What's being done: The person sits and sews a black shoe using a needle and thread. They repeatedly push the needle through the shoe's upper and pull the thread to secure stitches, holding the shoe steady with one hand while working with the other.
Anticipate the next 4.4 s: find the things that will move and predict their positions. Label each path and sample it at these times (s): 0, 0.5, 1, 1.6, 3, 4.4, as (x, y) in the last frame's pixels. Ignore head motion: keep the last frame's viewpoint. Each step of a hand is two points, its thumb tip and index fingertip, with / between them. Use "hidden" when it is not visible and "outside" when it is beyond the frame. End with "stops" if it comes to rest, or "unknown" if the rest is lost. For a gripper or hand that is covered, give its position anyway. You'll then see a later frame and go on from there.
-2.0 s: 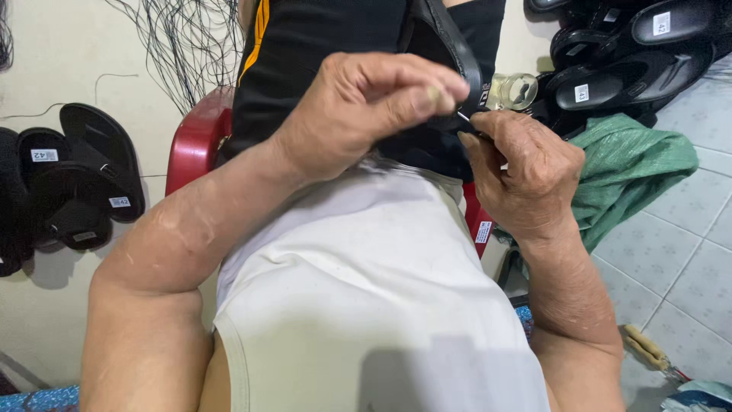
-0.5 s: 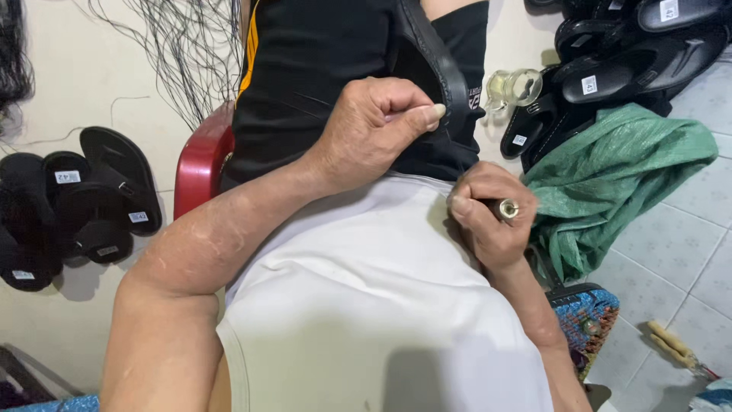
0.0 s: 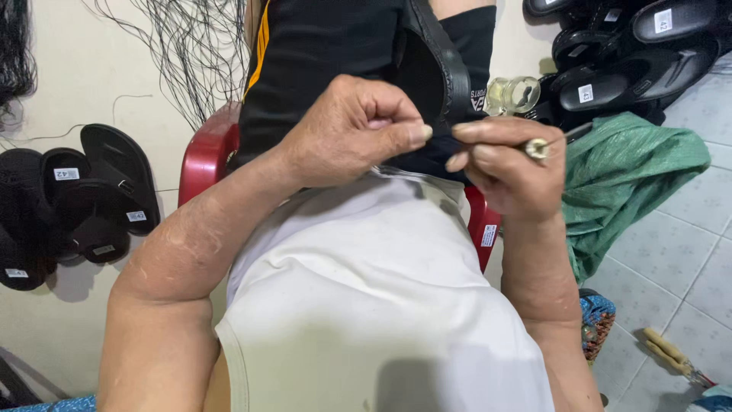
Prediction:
brass-capped sewing awl: (535, 149) (693, 100) (613, 158) (539, 124) (473, 126) (459, 124)
black sewing thread: (441, 133) (485, 113) (389, 90) (438, 104) (322, 69) (301, 89)
left hand: (429, 130)/(414, 144) (408, 85)/(376, 119) (390, 105)/(370, 10) (424, 31)/(409, 70) (453, 127)/(432, 89) (428, 91)/(436, 79)
right hand: (475, 150)/(459, 126) (655, 75)/(670, 75) (585, 135)/(584, 136) (519, 124)/(496, 149) (491, 131)/(478, 130) (472, 125)/(468, 125)

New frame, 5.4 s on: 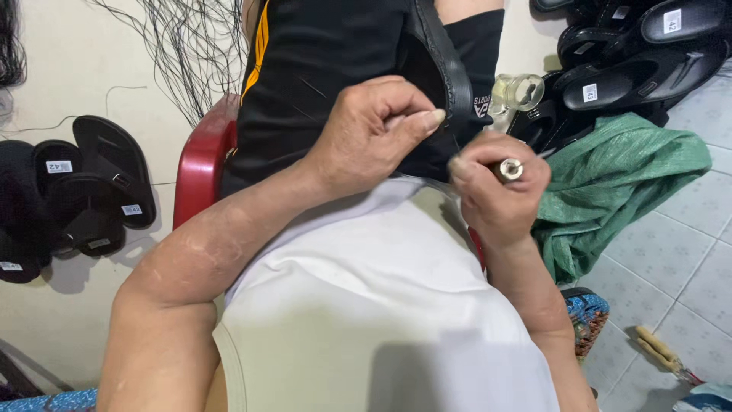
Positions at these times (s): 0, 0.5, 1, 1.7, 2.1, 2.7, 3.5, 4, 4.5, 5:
black sandal: (437, 63) (437, 63) (437, 63) (437, 63) (437, 63) (437, 63) (428, 70) (417, 98) (417, 98) (416, 111)
brass-capped sewing awl: (507, 171) (551, 146) (674, 78) (644, 149) (632, 180) (545, 130) (483, 165) (506, 200) (490, 192) (429, 174)
black sewing thread: (454, 143) (455, 134) (490, 110) (400, 105) (378, 56) (475, 121) (472, 138) (470, 149) (305, 118) (391, 170)
left hand: (439, 116)/(430, 129) (430, 136)/(416, 145) (422, 112)/(409, 130) (418, 138)/(404, 78) (390, 66)/(401, 91) (432, 60)/(418, 96) (434, 113)/(418, 135) (417, 147)/(412, 162) outside/(5, 25) (407, 176)/(402, 146)
right hand: (482, 160)/(483, 171) (513, 168)/(492, 149) (628, 55)/(639, 67) (690, 144)/(689, 154) (602, 163)/(604, 168) (519, 133)/(494, 151) (442, 143)/(442, 161) (466, 162)/(450, 179) (495, 198)/(489, 174) (434, 186)/(435, 180)

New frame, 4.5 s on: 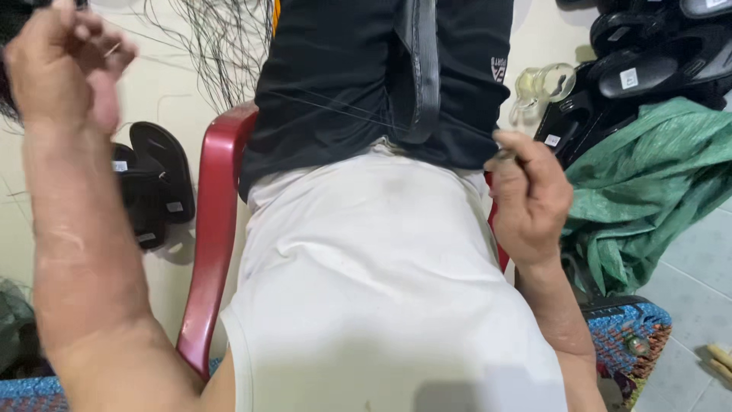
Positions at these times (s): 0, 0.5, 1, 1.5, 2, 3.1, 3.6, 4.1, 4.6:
black sandal: (416, 66) (421, 71) (428, 75) (430, 73) (416, 73) stops
brass-capped sewing awl: (503, 156) (440, 142) (451, 140) (435, 122) (448, 136) (484, 178) (493, 174) (534, 162) (535, 166)
black sewing thread: (326, 108) (400, 138) (400, 138) (400, 138) (409, 124) (444, 157) (435, 150) (438, 150) (444, 147)
left hand: (73, 8)/(82, 25) (418, 144)/(409, 110) (432, 145)/(418, 111) (424, 133)/(421, 101) (405, 124)/(411, 132) (399, 105)/(396, 76) (416, 109)/(404, 128) (405, 126)/(392, 135) (406, 135)/(384, 157)
right hand: (509, 161)/(501, 137) (447, 156)/(446, 146) (478, 149)/(457, 147) (443, 123)/(440, 131) (449, 137)/(453, 136) (439, 173)/(467, 147) (444, 177)/(452, 186) (492, 171)/(475, 161) (487, 170)/(472, 169)

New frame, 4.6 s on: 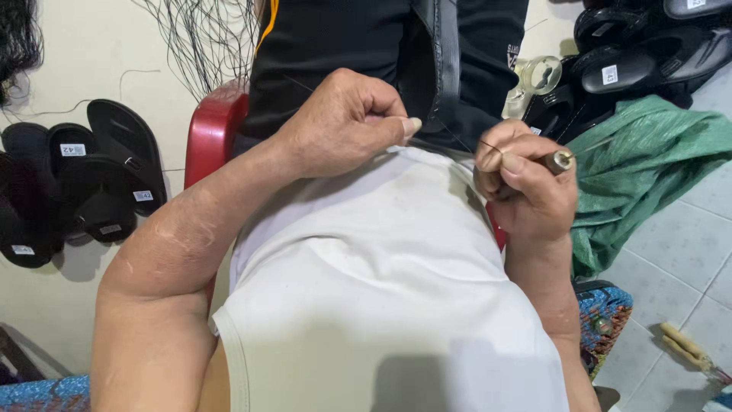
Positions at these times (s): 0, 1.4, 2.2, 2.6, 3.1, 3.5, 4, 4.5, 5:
black sandal: (435, 63) (435, 63) (435, 63) (435, 63) (435, 63) (436, 51) stops
brass-capped sewing awl: (556, 161) (530, 145) (517, 121) (499, 132) (450, 124) (467, 122) (442, 115) (451, 116) (499, 202)
black sewing thread: (460, 137) hidden (456, 121) (321, 90) (401, 111) (401, 111) (325, 75) (311, 63) (463, 150)
left hand: (419, 123)/(394, 147) (405, 140)/(393, 115) (422, 104)/(426, 117) (157, 1)/(173, 11) (420, 139)/(415, 71) (433, 136)/(428, 94) (419, 114)/(400, 111) (419, 96)/(423, 89) (444, 105)/(436, 106)
right hand: (506, 164)/(487, 162) (487, 139)/(480, 127) (473, 124)/(476, 145) (504, 141)/(495, 114) (463, 140)/(457, 128) (478, 125)/(464, 125) (458, 119)/(450, 114) (461, 122)/(459, 117) (496, 197)/(493, 189)

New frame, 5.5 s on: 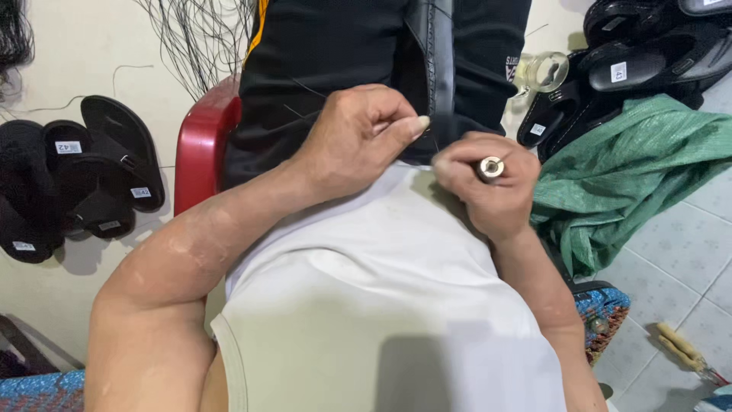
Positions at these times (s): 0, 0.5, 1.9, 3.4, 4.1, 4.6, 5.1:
black sandal: (432, 62) (432, 62) (446, 77) (471, 8) (449, 25) (453, 77) (453, 77)
brass-capped sewing awl: (489, 168) (534, 135) (503, 134) (493, 104) (475, 135) (538, 168) (480, 166)
black sewing thread: (436, 144) (442, 141) hidden hidden (471, 101) (433, 145) hidden
left hand: (425, 120)/(411, 136) (412, 136)/(398, 151) (419, 165)/(421, 163) (448, 135)/(432, 98) (423, 150)/(414, 129) (373, 126)/(363, 137) (428, 177)/(444, 138)
right hand: (435, 161)/(440, 173) (501, 158)/(474, 144) (476, 129)/(444, 108) (456, 87)/(456, 108) (431, 114)/(441, 138) (498, 142)/(498, 157) (443, 166)/(449, 159)

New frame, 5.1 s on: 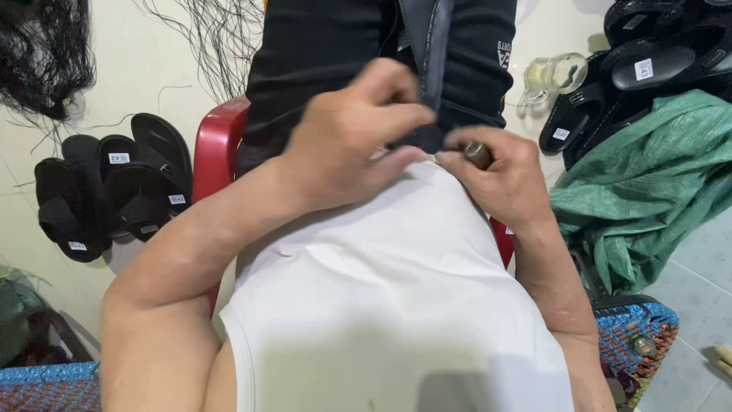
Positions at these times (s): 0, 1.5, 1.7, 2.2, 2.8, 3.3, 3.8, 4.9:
brass-capped sewing awl: (477, 153) (433, 134) (418, 126) (434, 138) (446, 148) (493, 196) (478, 164) (489, 139)
black sewing thread: hidden (303, 110) (303, 110) (394, 123) (406, 154) (460, 163) (432, 150) (441, 137)
left hand: (418, 159)/(428, 117) (415, 155)/(409, 112) (411, 145)/(404, 107) (385, 114)/(390, 133) (409, 142)/(405, 142) (432, 124)/(424, 114) (423, 123)/(406, 141) (408, 135)/(398, 158)
right hand: (440, 155)/(446, 148) (449, 135)/(440, 140) (425, 128)/(422, 129) (432, 140)/(437, 137) (437, 152)/(442, 143) (480, 194)/(486, 179) (428, 168)/(436, 162) (437, 126)/(439, 139)

